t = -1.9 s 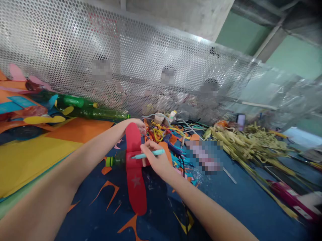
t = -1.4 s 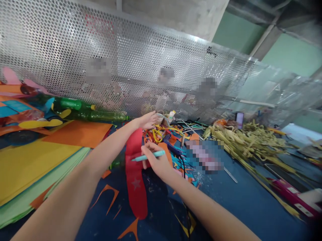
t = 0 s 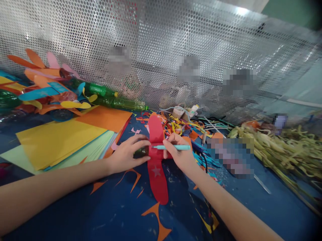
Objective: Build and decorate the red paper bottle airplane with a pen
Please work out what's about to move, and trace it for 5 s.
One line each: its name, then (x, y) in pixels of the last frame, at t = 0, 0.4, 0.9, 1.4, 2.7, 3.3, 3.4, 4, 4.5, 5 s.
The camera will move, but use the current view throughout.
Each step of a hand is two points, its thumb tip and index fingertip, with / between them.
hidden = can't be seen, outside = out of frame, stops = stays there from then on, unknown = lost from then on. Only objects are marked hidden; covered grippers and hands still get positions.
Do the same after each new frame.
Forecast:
right hand: (163, 140)/(169, 147) (162, 141)/(168, 147) (161, 142)/(167, 148) (163, 141)/(168, 147) (170, 136)/(170, 143) (164, 140)/(169, 147) stops

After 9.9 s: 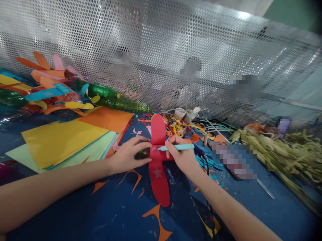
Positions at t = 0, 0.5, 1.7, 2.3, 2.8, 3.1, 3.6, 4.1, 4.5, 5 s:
right hand: (165, 142)/(170, 149) (162, 145)/(167, 150) (160, 146)/(166, 151) (161, 146)/(165, 151) (160, 147)/(165, 152) (173, 135)/(173, 144) (163, 143)/(170, 149) (162, 145)/(168, 150) (161, 146)/(168, 151) (163, 144)/(169, 150)

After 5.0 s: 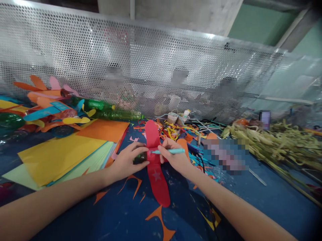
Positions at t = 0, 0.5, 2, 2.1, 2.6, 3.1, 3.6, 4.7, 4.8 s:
light blue pen: (169, 151) (169, 152) (168, 154) (169, 153) (172, 152) (174, 158) stops
right hand: (158, 147)/(164, 152) (159, 146)/(164, 152) (158, 148)/(164, 152) (159, 148)/(165, 153) (161, 146)/(167, 153) (163, 150)/(170, 157) stops

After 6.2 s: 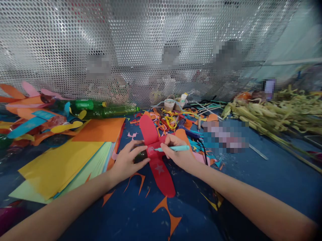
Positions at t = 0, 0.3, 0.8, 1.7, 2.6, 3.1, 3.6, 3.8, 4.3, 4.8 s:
right hand: (162, 144)/(169, 150) (161, 145)/(167, 151) (160, 145)/(167, 151) (156, 148)/(162, 152) stops

